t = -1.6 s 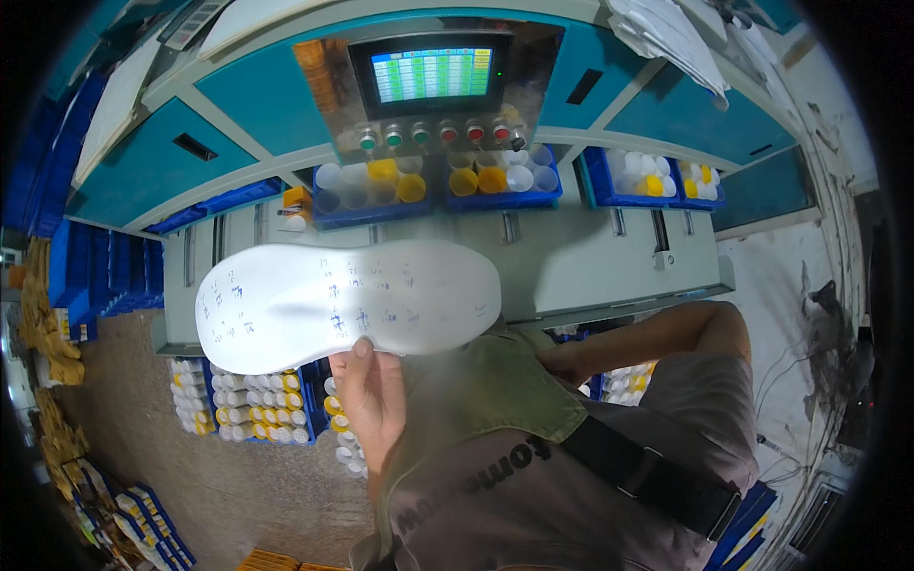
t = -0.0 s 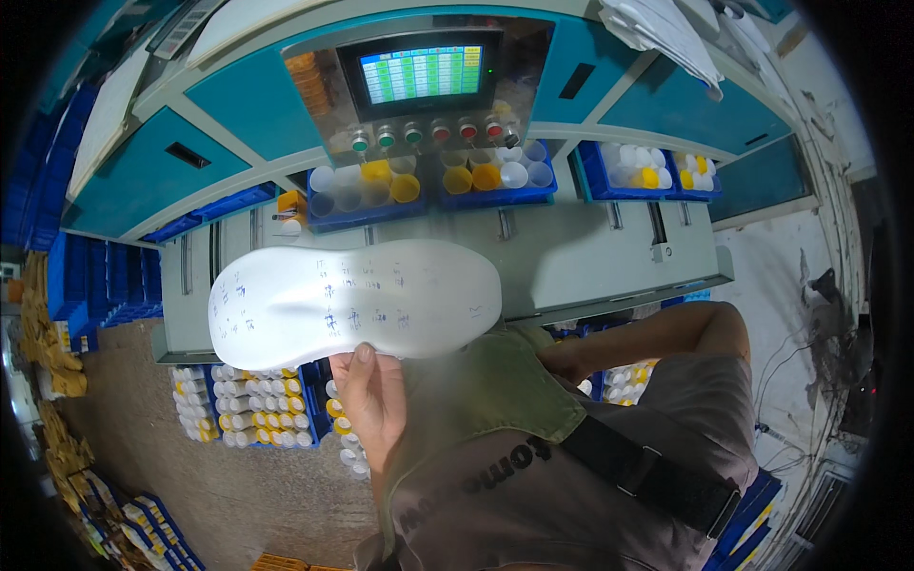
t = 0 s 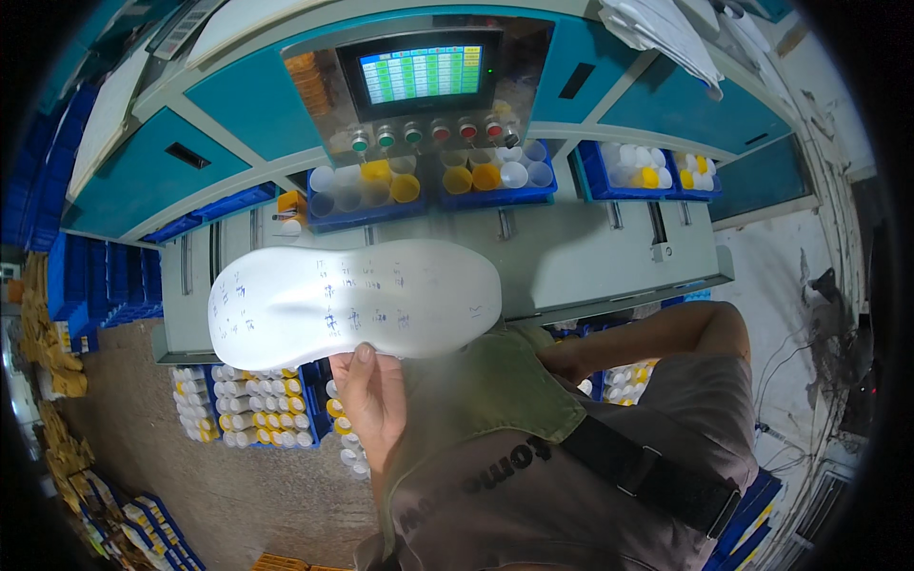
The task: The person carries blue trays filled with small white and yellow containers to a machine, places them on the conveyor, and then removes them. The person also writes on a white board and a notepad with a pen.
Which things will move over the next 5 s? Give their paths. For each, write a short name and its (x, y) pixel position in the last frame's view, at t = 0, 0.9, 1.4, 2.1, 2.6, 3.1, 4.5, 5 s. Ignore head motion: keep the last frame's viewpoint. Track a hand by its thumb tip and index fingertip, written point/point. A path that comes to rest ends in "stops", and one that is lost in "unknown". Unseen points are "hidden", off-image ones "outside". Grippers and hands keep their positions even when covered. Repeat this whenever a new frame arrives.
left hand: (365, 349)/(342, 308) (365, 344)/(337, 304) (365, 343)/(339, 304) (380, 346)/(353, 304) (378, 348)/(350, 309) (380, 350)/(353, 315) (380, 351)/(355, 317) (385, 349)/(360, 323)
right hand: (520, 375)/(517, 387) (496, 147)/(488, 127) (515, 248)/(518, 242) unknown

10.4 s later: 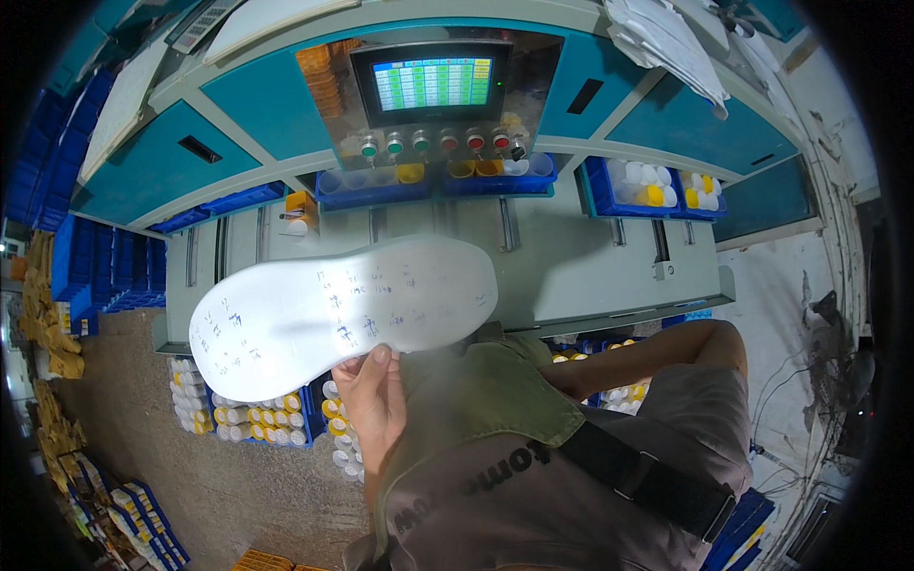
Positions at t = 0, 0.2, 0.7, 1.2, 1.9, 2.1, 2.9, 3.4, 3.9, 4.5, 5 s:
white insole-shaped board with writing: (343, 311) (343, 312) (342, 314) (341, 318) (337, 318) (338, 314) (340, 314) (345, 311) (337, 308) (259, 90) outside
left hand: (379, 350)/(358, 328) (383, 351)/(360, 325) (380, 353)/(359, 335) (378, 355)/(364, 338) (375, 351)/(361, 341) (378, 350)/(358, 334) (377, 351)/(356, 329) (374, 350)/(357, 323) (375, 348)/(352, 320) (220, 112)/(232, 98) (251, 58)/(211, 64)

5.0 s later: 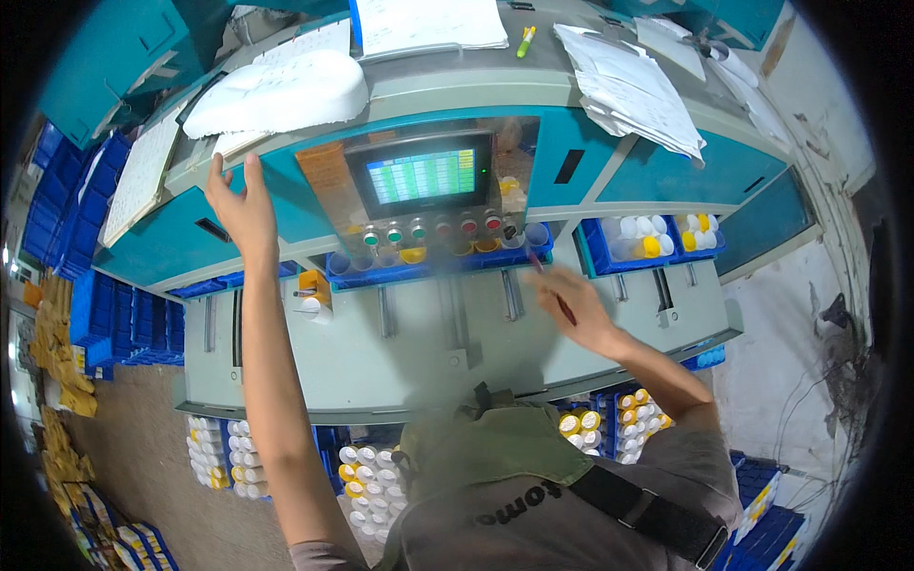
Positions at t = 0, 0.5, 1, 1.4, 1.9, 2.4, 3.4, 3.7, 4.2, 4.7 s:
dark red pen: (553, 290) (495, 213) (473, 312) (460, 326) (461, 343) (381, 409) (393, 562) (441, 547) (390, 546) (443, 359)
small notepad: hidden hidden hidden hidden hidden hidden hidden outside (357, 544) (397, 402)
left hand: (255, 159)/(221, 159) (343, 416)/(321, 409) (381, 450)/(380, 449) (410, 474)/(413, 468) (441, 458)/(441, 448) (467, 551)/(454, 546) (473, 568)/(470, 564) outside (326, 540)/(336, 521) (342, 380)/(377, 359)
right hand: (541, 310)/(536, 297) (484, 221)/(482, 208) (451, 310)/(449, 294) (446, 329)/(441, 317) (453, 336)/(440, 331) (372, 421)/(374, 416) (388, 562)/(393, 559) (424, 550)/(426, 544) (361, 560)/(352, 546) (380, 384)/(388, 378)

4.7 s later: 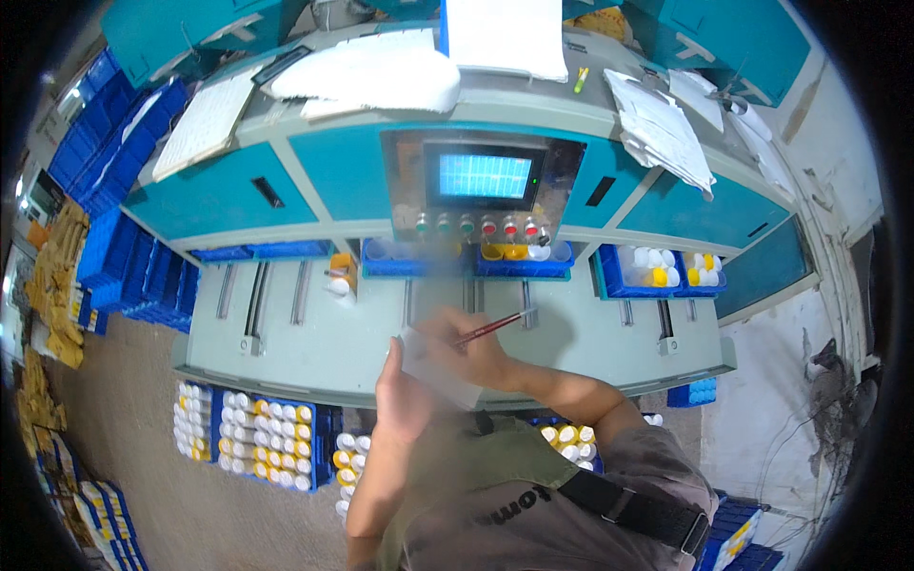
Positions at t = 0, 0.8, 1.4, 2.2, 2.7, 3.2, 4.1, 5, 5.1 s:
dark red pen: (490, 328) (501, 279) (523, 260) (526, 278) (536, 278) (535, 276) (535, 269) (497, 323) (493, 327)
small notepad: (437, 368) (452, 310) (466, 284) (464, 288) (460, 296) (458, 308) (463, 310) (483, 346) (479, 350)
left hand: (390, 340)/(424, 326) (411, 275)/(447, 266) (426, 243)/(460, 237) (420, 248)/(459, 239) (414, 254)/(459, 242) (405, 268)/(453, 248) (407, 271)/(453, 248) (471, 328)/(473, 310) (468, 335)/(466, 313)
right hand: (429, 345)/(436, 341) (447, 285)/(455, 283) (465, 256)/(479, 257) (469, 284)/(480, 280) (468, 285)/(482, 283) (466, 286)/(487, 287) (474, 284)/(485, 280) (468, 322)/(458, 309) (465, 327)/(456, 312)

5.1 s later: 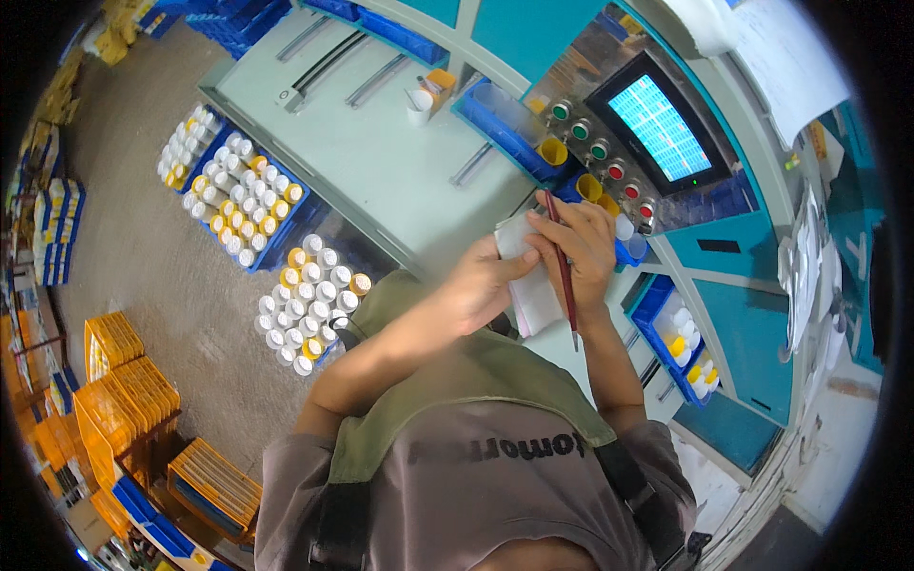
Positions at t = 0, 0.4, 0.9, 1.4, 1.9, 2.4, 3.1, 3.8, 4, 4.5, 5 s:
dark red pen: (561, 267) (544, 277) (514, 322) (459, 415) (370, 498) (423, 534) (561, 425) (553, 436) (544, 478) (368, 477) (301, 461)
small notepad: (530, 276) (512, 284) (448, 261) (322, 329) (288, 447) (360, 476) (505, 417) (514, 440) (499, 479) (335, 463) (261, 444)
white paper slip: hidden hidden (479, 296) (416, 374) (333, 474) (389, 506) (558, 415) (562, 426) (554, 445) hidden hidden
left hand: (536, 254)/(550, 230) (525, 267)/(533, 240) (479, 257)/(469, 261) (345, 309)/(348, 300) (312, 452)/(311, 439) (379, 490)/(373, 484) (521, 417)/(512, 412) (527, 440)/(520, 433) (512, 464)/(515, 463) (315, 433)/(353, 421) (226, 403)/(269, 394)
right hand: (533, 240)/(541, 221) (525, 253)/(523, 239) (500, 272)/(502, 266) (433, 369)/(440, 366) (348, 486)/(361, 471) (410, 514)/(410, 508) (561, 426)/(562, 418) (550, 427)/(554, 422) (539, 464)/(538, 451) (344, 460)/(347, 459) (257, 425)/(265, 428)

